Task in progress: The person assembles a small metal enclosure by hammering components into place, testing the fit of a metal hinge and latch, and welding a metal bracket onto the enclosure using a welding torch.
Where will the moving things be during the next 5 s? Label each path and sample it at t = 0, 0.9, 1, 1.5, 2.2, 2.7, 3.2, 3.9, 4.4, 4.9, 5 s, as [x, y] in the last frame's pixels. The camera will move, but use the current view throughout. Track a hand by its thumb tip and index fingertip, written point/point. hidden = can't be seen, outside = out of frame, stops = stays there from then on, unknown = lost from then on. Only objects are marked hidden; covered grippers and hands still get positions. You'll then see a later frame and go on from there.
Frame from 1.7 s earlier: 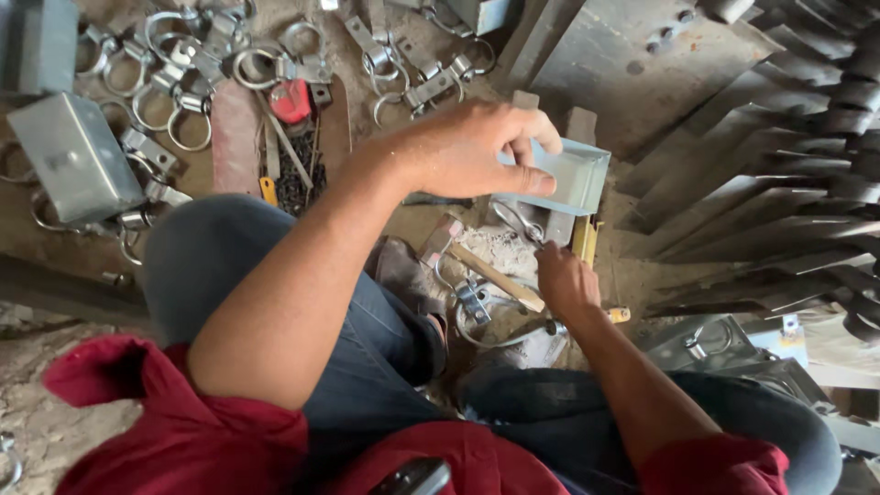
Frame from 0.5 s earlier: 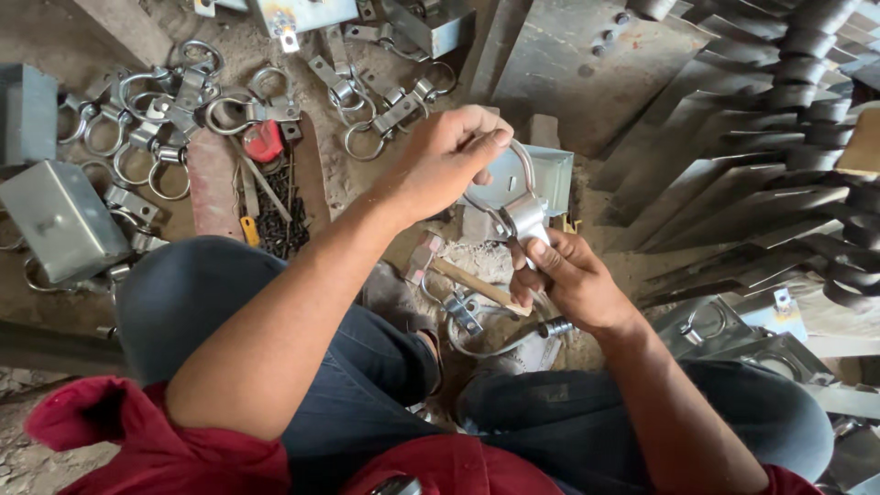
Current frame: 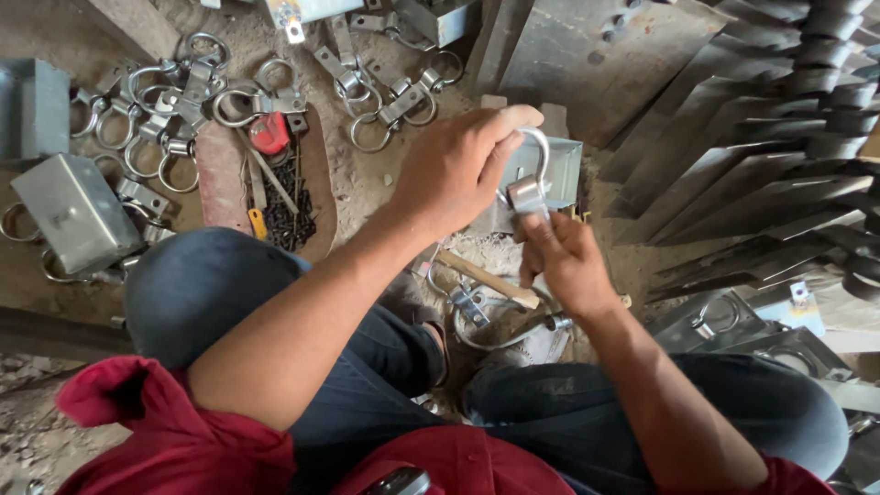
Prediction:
steel ring shackle with hinged strap: [525, 187] [521, 230] [508, 232] [511, 221] [506, 225] [540, 159] [498, 197] [504, 202] [514, 199] [482, 219] [483, 205]
left hand: [522, 131]/[535, 111] [475, 57]/[482, 61] [478, 67]/[480, 70] [473, 58]/[484, 70] [489, 76]/[497, 86] [479, 101]/[503, 112] [462, 94]/[506, 110] [545, 170]/[560, 166] [462, 62]/[475, 52] [445, 54]/[463, 58] [464, 78]/[471, 77]
right hand: [529, 216]/[517, 240] [534, 256]/[542, 258] [533, 261]/[535, 261] [545, 255]/[544, 254] [537, 258]/[541, 260] [551, 219]/[523, 240] [520, 244]/[493, 272] [516, 243]/[500, 274] [543, 228]/[549, 237] [510, 247]/[521, 254] [506, 239]/[510, 251]

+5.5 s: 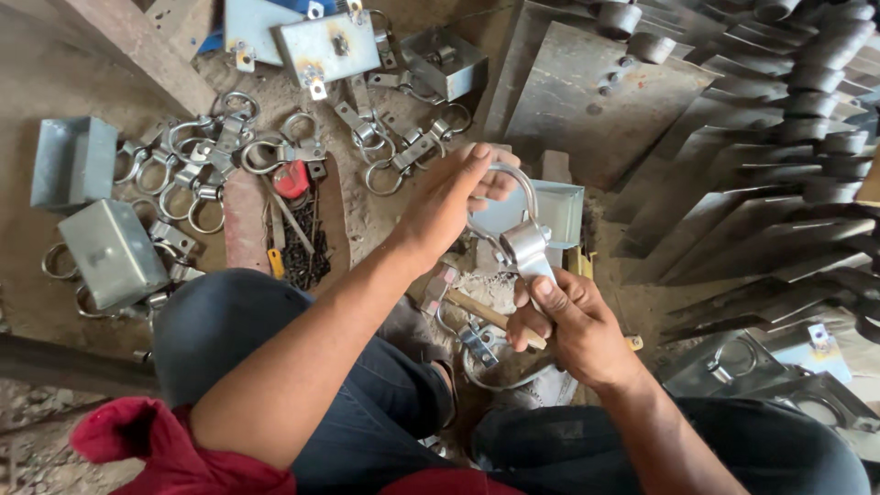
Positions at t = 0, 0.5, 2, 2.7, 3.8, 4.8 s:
steel ring shackle with hinged strap: [520, 234] [516, 238] [516, 263] [523, 237] [516, 236] [473, 197]
left hand: [481, 148]/[508, 162] [479, 148]/[535, 172] [449, 118]/[455, 106] [506, 176]/[510, 174] [488, 168]/[524, 187] [441, 153]/[458, 150]
right hand: [543, 278]/[515, 299] [536, 278]/[513, 304] [527, 295]/[539, 297] [527, 282]/[511, 301] [526, 284]/[508, 290] [498, 374]/[516, 382]

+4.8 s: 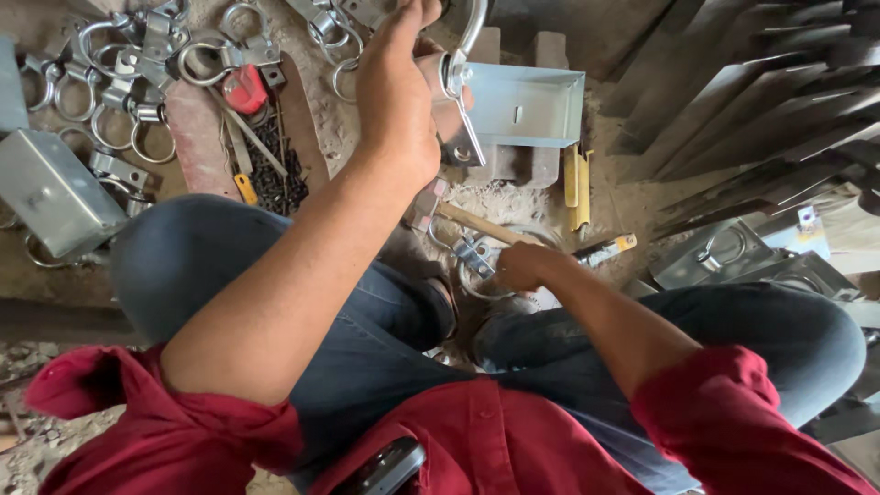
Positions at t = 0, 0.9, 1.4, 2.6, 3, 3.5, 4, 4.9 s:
steel ring shackle with hinged strap: [457, 71] [451, 70] [463, 75] [440, 54] [428, 66] [419, 64] [471, 61] [516, 85]
small thin wrench: hidden hidden hidden [496, 230] [496, 173] [484, 228] [516, 251] [516, 251]
left hand: [411, 11]/[432, 8] [400, 8]/[428, 25] outside/[439, 26] [401, 6]/[420, 22] [396, 12]/[411, 20] [389, 11]/[407, 13] [451, 29]/[455, 28] [476, 39]/outside
right hand: [497, 281]/[516, 288] [512, 254]/[511, 256] [510, 247]/[511, 246] [511, 265]/[519, 253] [518, 203]/[527, 190] [487, 236]/[493, 228] [514, 120]/[482, 132] [577, 144]/[554, 174]

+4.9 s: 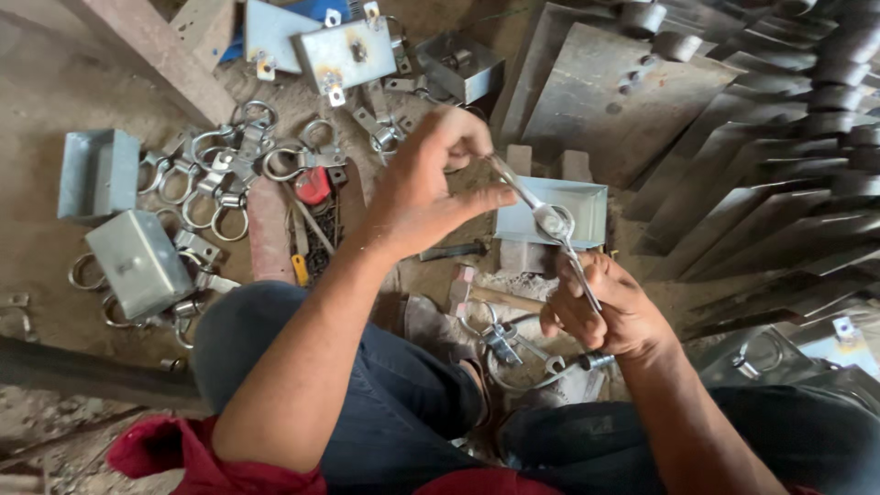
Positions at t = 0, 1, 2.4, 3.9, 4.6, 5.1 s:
steel ring shackle with hinged strap: [550, 223] [506, 155] [472, 161] [531, 255] [530, 260] [537, 265]
dark steel striking bar: [451, 250] [451, 250] hidden [646, 258] [589, 268] [623, 254]
left hand: [521, 191]/[492, 153] [444, 134]/[464, 143] [427, 149]/[446, 156] [511, 259]/[512, 260] [516, 262]/[513, 259] [514, 269]/[513, 263]
right hand: [600, 270]/[580, 293] [563, 240]/[542, 253] [447, 260]/[448, 257] [619, 243]/[647, 241] [566, 261]/[587, 255] [599, 239]/[619, 237]

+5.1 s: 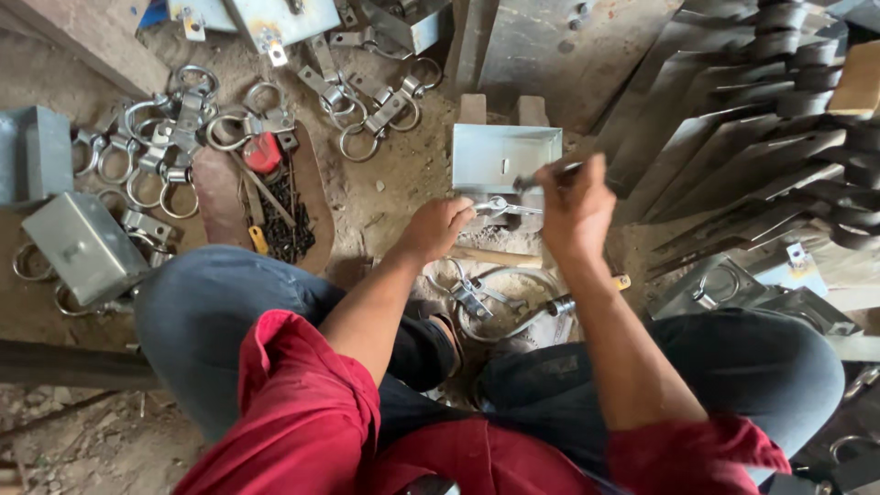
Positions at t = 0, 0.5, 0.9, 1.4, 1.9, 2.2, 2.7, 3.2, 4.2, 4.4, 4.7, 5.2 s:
steel ring shackle with hinged strap: [495, 206] [476, 231] [496, 202] [486, 200] [488, 205] [493, 203] [493, 205] [488, 207] [496, 201] [491, 203] [487, 203] [495, 199]
dark steel striking bar: [557, 176] [564, 157] [569, 157] [534, 195] [537, 193] [543, 191] [539, 183] [532, 199] [563, 167] [574, 167] [577, 165] [675, 141]
left hand: [472, 213]/[472, 208] [464, 226]/[458, 229] [475, 200]/[473, 203] [475, 206]/[471, 206] [474, 202]/[471, 204] [477, 203]/[469, 208] [472, 207]/[465, 209] [473, 203]/[467, 204] [476, 200]/[470, 207] [469, 181]/[472, 200] [461, 184]/[466, 203] [470, 200]/[469, 206]
right hand: [545, 169]/[565, 165] [559, 150]/[583, 151] [566, 148]/[593, 152] [520, 185]/[534, 179] [523, 187]/[541, 192] [537, 183]/[543, 178] [527, 180]/[532, 185] [523, 190]/[531, 193] [561, 159]/[559, 174] [574, 154]/[573, 179] [578, 154]/[574, 172] [664, 152]/[658, 142]

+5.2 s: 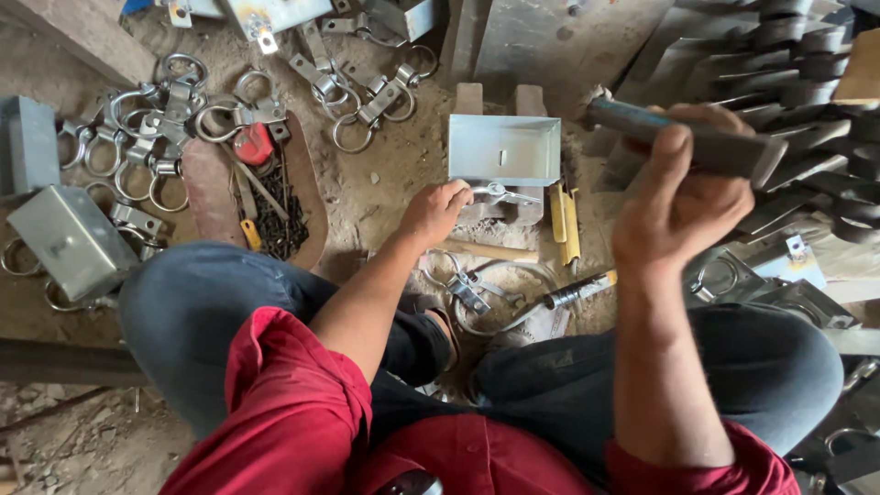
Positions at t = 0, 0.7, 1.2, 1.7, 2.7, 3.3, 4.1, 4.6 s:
steel ring shackle with hinged strap: [495, 191] [502, 193] [499, 193] [495, 210] [540, 137] [553, 134] [569, 148] [566, 145]
dark steel striking bar: [685, 138] [558, 166] [626, 127] [574, 167] [480, 224] stops
left hand: [470, 193]/[468, 199] [477, 201]/[472, 201] [473, 204]/[469, 200] [475, 205]/[475, 209] [468, 78]/[488, 108] [492, 75]/[499, 93] [517, 79]/[528, 92] [514, 79]/[523, 86]
right hand: [672, 148]/[665, 136] [558, 159]/[559, 162] [640, 121]/[630, 127] [594, 147]/[583, 163] [678, 149]/[592, 147] [606, 141]/[595, 145] [659, 141]/[625, 158] [641, 145]/[617, 148]

